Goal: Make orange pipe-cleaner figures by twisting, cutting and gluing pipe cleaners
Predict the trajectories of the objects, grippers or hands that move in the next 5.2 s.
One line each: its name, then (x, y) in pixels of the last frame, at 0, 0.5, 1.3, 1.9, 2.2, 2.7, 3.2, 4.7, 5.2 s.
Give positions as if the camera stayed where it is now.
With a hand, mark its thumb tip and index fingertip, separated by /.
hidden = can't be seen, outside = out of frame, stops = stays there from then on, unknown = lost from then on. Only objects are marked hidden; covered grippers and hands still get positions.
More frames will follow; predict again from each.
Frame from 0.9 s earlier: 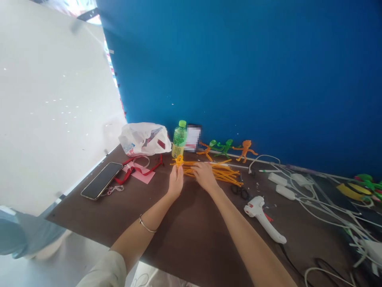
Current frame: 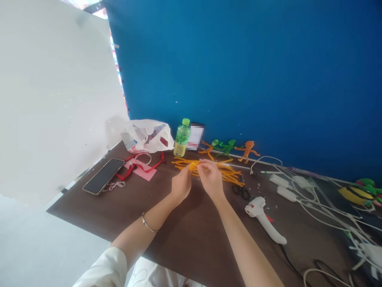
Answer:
orange pipe-cleaner figure with coiled head: (192, 169) (194, 169) (195, 174) (197, 183) (198, 184) stops
left hand: (190, 172)/(192, 164) (194, 174)/(191, 162) (198, 174)/(196, 167) (202, 176)/(202, 178) (202, 176)/(201, 181) (202, 176)/(203, 181) (201, 176)/(201, 182) (203, 177)/(203, 184) (204, 179)/(203, 185)
right hand: (199, 166)/(198, 168) (200, 169)/(199, 171) (204, 175)/(201, 175) (204, 183)/(199, 179) (205, 184)/(201, 179) (208, 185)/(202, 179) (206, 188)/(199, 179) (207, 186)/(203, 179) (208, 182)/(206, 183)

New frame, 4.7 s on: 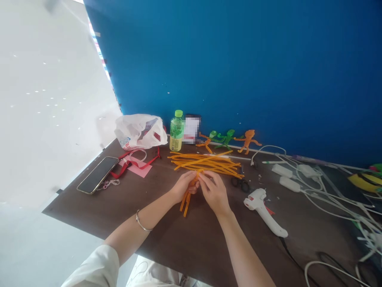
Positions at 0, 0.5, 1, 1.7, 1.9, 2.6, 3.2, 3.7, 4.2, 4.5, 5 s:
orange pipe-cleaner figure with coiled head: (194, 180) (195, 179) (195, 179) (198, 177) (198, 175) (198, 175) (196, 175) (197, 172) (201, 174) (202, 174) (191, 166)
left hand: (197, 171)/(197, 179) (198, 173)/(198, 179) (198, 173)/(198, 179) (197, 172)/(197, 179) (197, 172)/(198, 177) (198, 172)/(198, 177) (196, 171)/(199, 177) (199, 175)/(198, 170) (202, 178)/(205, 170) (202, 178)/(205, 171) (192, 166)/(195, 170)
right hand: (202, 181)/(197, 173) (203, 176)/(201, 177) (202, 177)/(201, 178) (200, 175)/(197, 173) (202, 176)/(206, 172) (203, 177)/(200, 177) (205, 178)/(201, 173) (212, 176)/(207, 174) (207, 176)/(206, 175) (207, 176)/(207, 174) (210, 174)/(207, 170)

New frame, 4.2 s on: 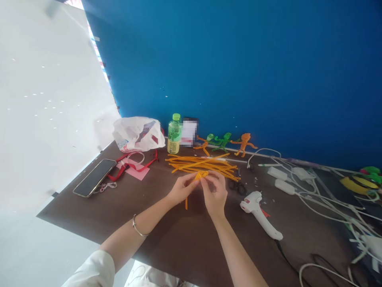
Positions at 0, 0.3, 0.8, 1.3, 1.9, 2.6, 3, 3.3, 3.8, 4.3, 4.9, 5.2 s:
orange pipe-cleaner figure with coiled head: (198, 177) (198, 177) (188, 169) (170, 156) (174, 158) (179, 164) (188, 171) (196, 177) (200, 180) (202, 183) stops
single orange pipe cleaner: hidden hidden hidden hidden (205, 161) (199, 168) stops
white hot glue gun: (258, 213) (258, 213) (258, 213) (258, 213) (258, 213) (258, 213) (261, 214) (302, 221) (249, 202) (233, 205) stops
left hand: (199, 181)/(202, 173) (198, 181)/(202, 174) (189, 169)/(192, 173) (172, 157)/(174, 162) (175, 160)/(178, 162) (182, 165)/(183, 168) (191, 172)/(188, 179) (198, 179)/(196, 185) (200, 182)/(204, 187) (201, 185)/(204, 190) stops
right hand: (203, 179)/(203, 178) (204, 179)/(204, 177) (206, 177)/(204, 173) (199, 179)/(197, 179) (192, 168)/(188, 169) (208, 188)/(197, 180) (262, 219)/(261, 207) (282, 217)/(285, 217) (247, 200)/(238, 203) (232, 205)/(221, 205) stops

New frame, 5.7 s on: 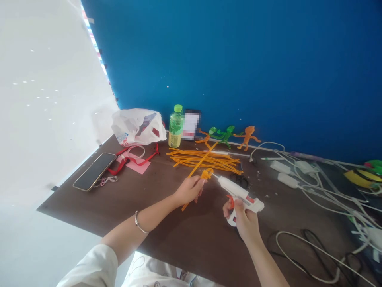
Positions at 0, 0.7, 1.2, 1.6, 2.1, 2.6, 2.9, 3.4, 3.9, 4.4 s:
right hand: (235, 197)/(229, 207) (234, 198)/(224, 202) (233, 198)/(223, 202) (233, 198)/(223, 202) (233, 198)/(226, 206) (235, 198)/(228, 209) (233, 198)/(227, 208) (233, 198)/(229, 211) stops

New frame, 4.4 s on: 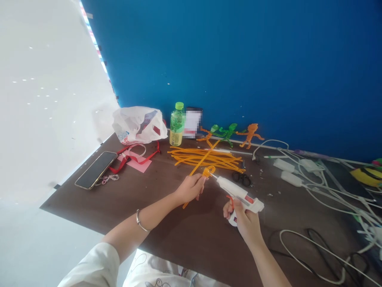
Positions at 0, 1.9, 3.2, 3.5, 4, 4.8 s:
orange pipe-cleaner figure with coiled head: (206, 174) (202, 167) (205, 170) stops
single orange pipe cleaner: (205, 158) (238, 182) stops
white hot glue gun: (239, 198) (269, 206) stops
left hand: (204, 177)/(208, 182) (199, 170)/(202, 167) (201, 174)/(204, 168) stops
right hand: (233, 197)/(232, 212) (215, 175)/(213, 174) (213, 176)/(211, 176) stops

